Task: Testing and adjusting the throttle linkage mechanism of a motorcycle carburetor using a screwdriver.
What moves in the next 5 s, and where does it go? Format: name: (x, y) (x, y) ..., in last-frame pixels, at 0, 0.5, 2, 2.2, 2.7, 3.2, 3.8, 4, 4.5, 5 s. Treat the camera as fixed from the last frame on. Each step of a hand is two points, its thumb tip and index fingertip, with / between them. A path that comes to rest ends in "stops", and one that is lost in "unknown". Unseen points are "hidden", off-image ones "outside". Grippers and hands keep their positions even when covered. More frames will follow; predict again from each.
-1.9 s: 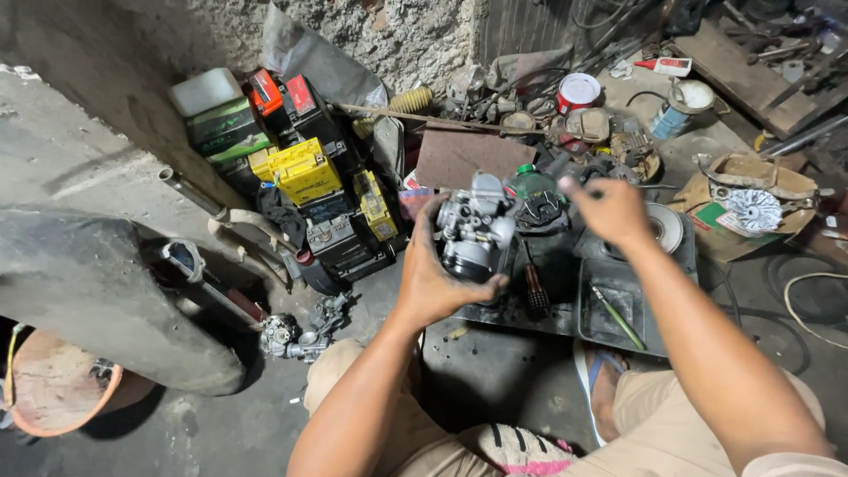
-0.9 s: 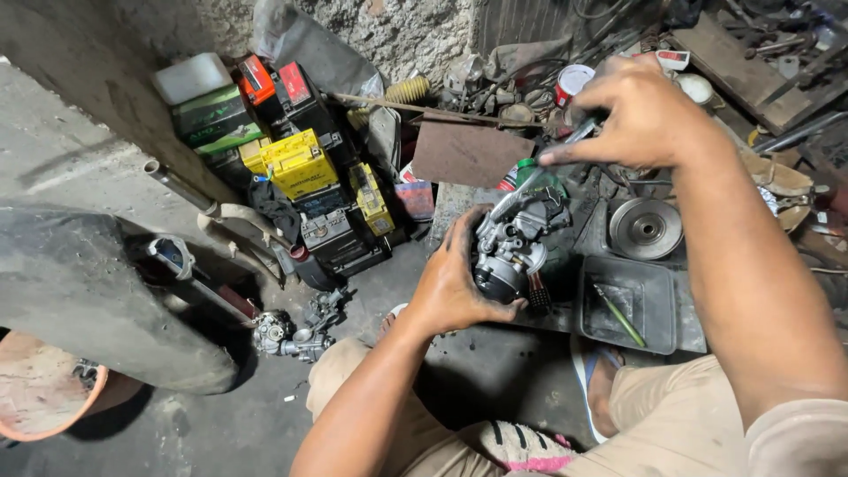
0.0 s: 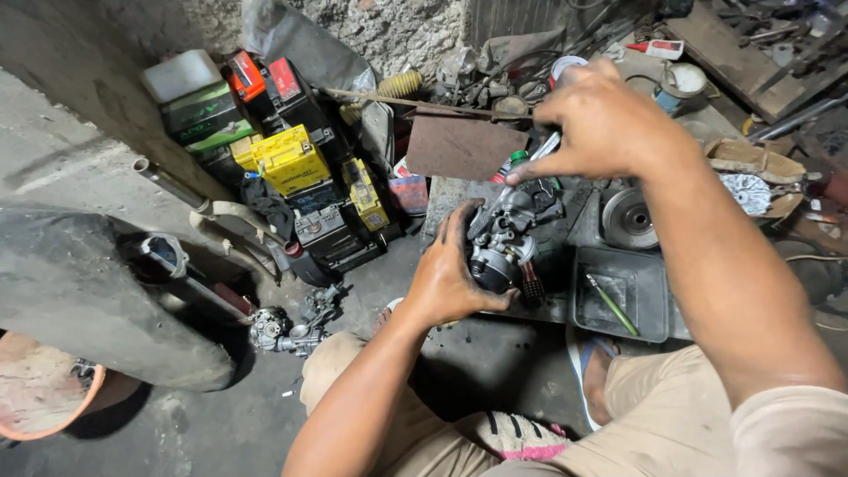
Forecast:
silver carburetor with black cap: (501, 244) (501, 248) (517, 257) (516, 261) (498, 244) (480, 230) (474, 223) (463, 219) stops
green-handled wire brush: (522, 175) (525, 179) (560, 157) (544, 181) (578, 170) (558, 178) (573, 171) (549, 189) (544, 195) (560, 203)
left hand: (512, 297)/(479, 203) (513, 298)/(478, 205) (519, 319)/(496, 210) (521, 323)/(498, 212) (515, 293)/(473, 200) (502, 278)/(445, 193) (501, 271)/(440, 192) (494, 263)/(436, 191) stops
right hand: (517, 189)/(561, 148) (516, 191)/(559, 155) (560, 165)/(578, 140) (543, 190)/(555, 171) (578, 190)/(616, 145) (561, 188)/(617, 167) (580, 171)/(644, 181) (567, 193)/(610, 187) (563, 195)/(604, 191) (567, 214)/(621, 202)

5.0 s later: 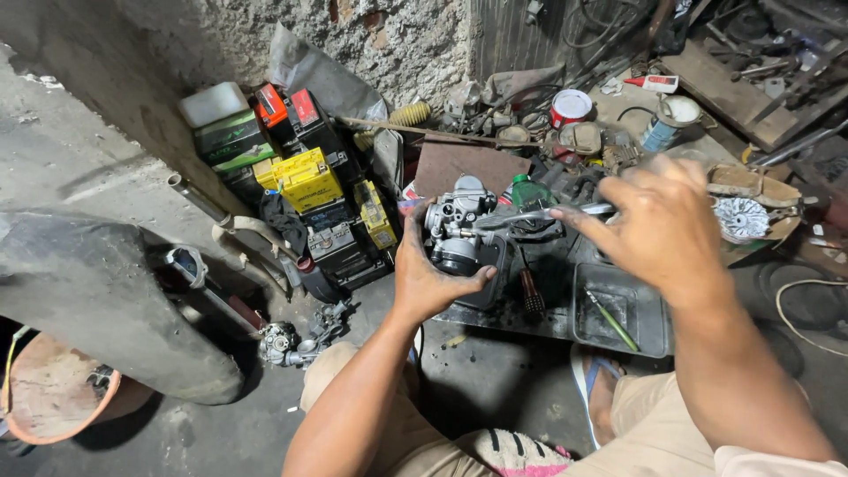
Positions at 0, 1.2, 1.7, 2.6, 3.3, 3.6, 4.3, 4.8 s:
silver carburetor with black cap: (460, 228) (472, 235) (479, 237) (484, 237) (485, 235) (482, 237) (455, 220) (439, 216)
green-handled wire brush: (550, 213) (537, 196) (544, 191) (564, 190) (567, 181) (567, 176) (568, 169) (579, 169)
left hand: (489, 268)/(436, 205) (496, 281)/(443, 201) (503, 287)/(452, 200) (509, 286)/(454, 201) (508, 284)/(452, 197) (506, 284)/(451, 196) (406, 238)/(442, 211) (386, 228)/(427, 218)
right hand: (555, 222)/(607, 213) (553, 188)/(580, 193) (560, 187)/(585, 200) (575, 184)/(604, 195) (573, 177)/(600, 193) (581, 171)/(603, 186) (581, 172)/(601, 191) (593, 167)/(618, 178)

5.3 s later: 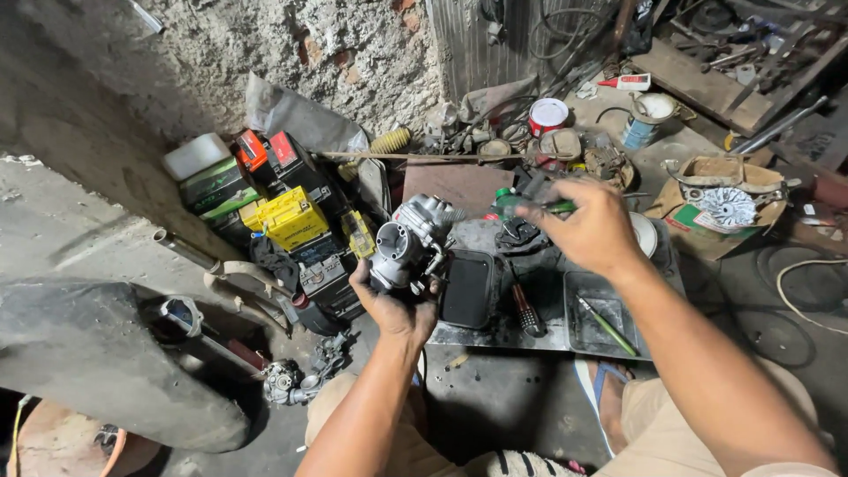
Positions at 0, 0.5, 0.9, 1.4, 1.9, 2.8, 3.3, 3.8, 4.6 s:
silver carburetor with black cap: (411, 244) (409, 243) (406, 240) (413, 243) (415, 242) (425, 243) (431, 252) (435, 234) (442, 226)
green-handled wire brush: (517, 209) (504, 217) (498, 216) (512, 194) (496, 217) (496, 227) (504, 255) (509, 238) (517, 237)
left hand: (360, 251)/(400, 246) (364, 253)/(402, 246) (357, 247)/(399, 239) (358, 247)/(396, 241) (372, 257)/(394, 250) (395, 248)/(412, 249) (424, 257)/(407, 247) (431, 238)/(419, 235) (431, 224)/(417, 225)
right hand: (518, 206)/(543, 216) (502, 215)/(526, 215) (502, 221)/(519, 218) (512, 195)/(531, 206) (495, 219)/(530, 212) (505, 243)/(528, 240) (513, 268)/(531, 266) (520, 262)/(527, 246) (527, 255)/(533, 245)

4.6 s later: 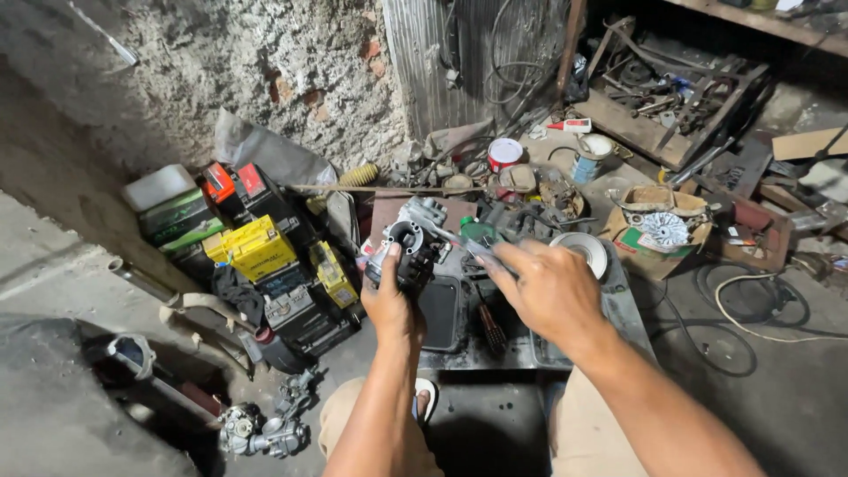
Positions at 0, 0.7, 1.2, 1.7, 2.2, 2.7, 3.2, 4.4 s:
silver carburetor with black cap: (408, 245) (407, 241) (401, 245) (403, 247) (425, 251) (430, 257) (424, 256) (424, 261)
green-handled wire brush: (477, 250) (477, 247) (475, 256) (498, 242) (510, 240) (492, 250) (524, 240) (516, 264)
left hand: (397, 242)/(384, 245) (404, 234)/(386, 246) (393, 246)/(377, 249) (392, 249)/(385, 245) (418, 259)/(396, 247) (428, 264)/(395, 253) (428, 272)/(371, 242) (441, 275)/(375, 247)
right hand: (487, 267)/(492, 258) (496, 266)/(499, 261) (486, 269)/(490, 261) (514, 259)/(511, 255) (523, 249)/(519, 242) (504, 264)/(502, 253) (532, 248)/(533, 244) (527, 275)/(532, 269)

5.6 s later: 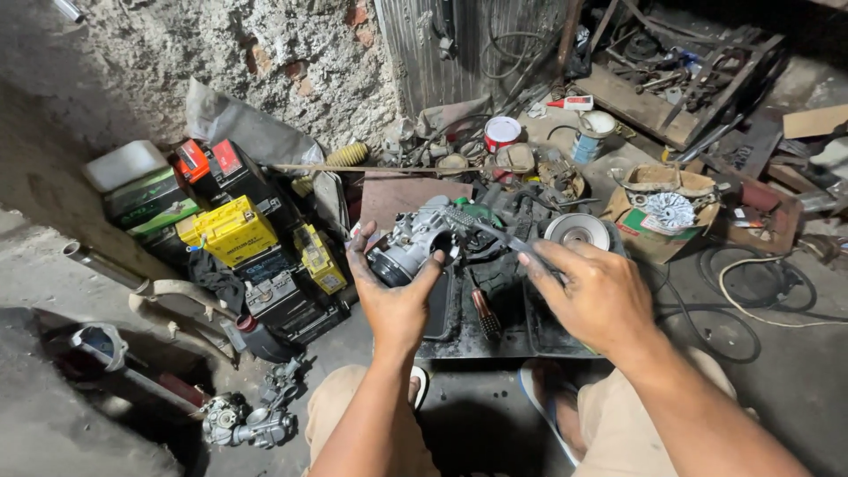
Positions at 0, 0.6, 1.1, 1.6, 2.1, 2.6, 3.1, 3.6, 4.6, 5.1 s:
green-handled wire brush: (517, 244) (522, 238) (531, 232) (535, 229) (531, 231) (533, 233) (534, 233) (533, 239) (522, 236) (529, 241)
right hand: (527, 262)/(532, 250) (533, 257)/(533, 245) (543, 246)/(540, 235) (552, 244)/(548, 234) (546, 247)/(543, 236) (546, 251)/(543, 240) (545, 247)/(542, 238) (542, 254)/(537, 243) (532, 250)/(532, 243) (540, 254)/(547, 247)

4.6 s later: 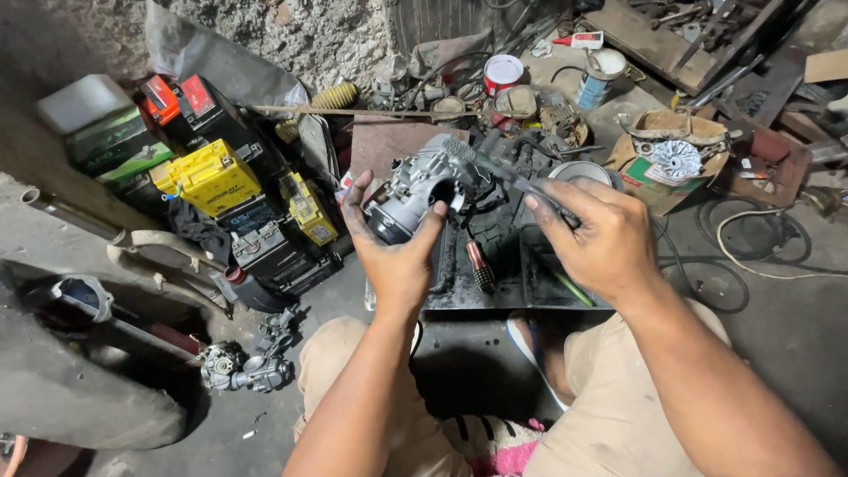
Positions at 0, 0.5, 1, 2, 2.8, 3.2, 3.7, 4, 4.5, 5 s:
silver carburetor with black cap: (420, 191) (413, 195) (415, 194) (416, 196) (427, 202) (439, 205) stops
green-handled wire brush: (523, 184) (530, 190) (523, 195) (524, 202) (537, 181) (535, 187) (540, 189) (550, 185) (564, 163) (558, 171)
left hand: (429, 207)/(354, 181) (439, 210)/(348, 173) (440, 210)/(350, 171) (440, 209)/(361, 176) (452, 218)/(378, 175) (463, 232)/(386, 169) stops
right hand: (533, 200)/(534, 192) (542, 205)/(550, 197) (538, 213)/(544, 205) (541, 219)/(549, 204) (555, 197)/(562, 190) (552, 205)/(562, 191) (556, 205)/(565, 191) (564, 198)/(569, 186) (576, 184)/(591, 166) (573, 187)/(578, 172)

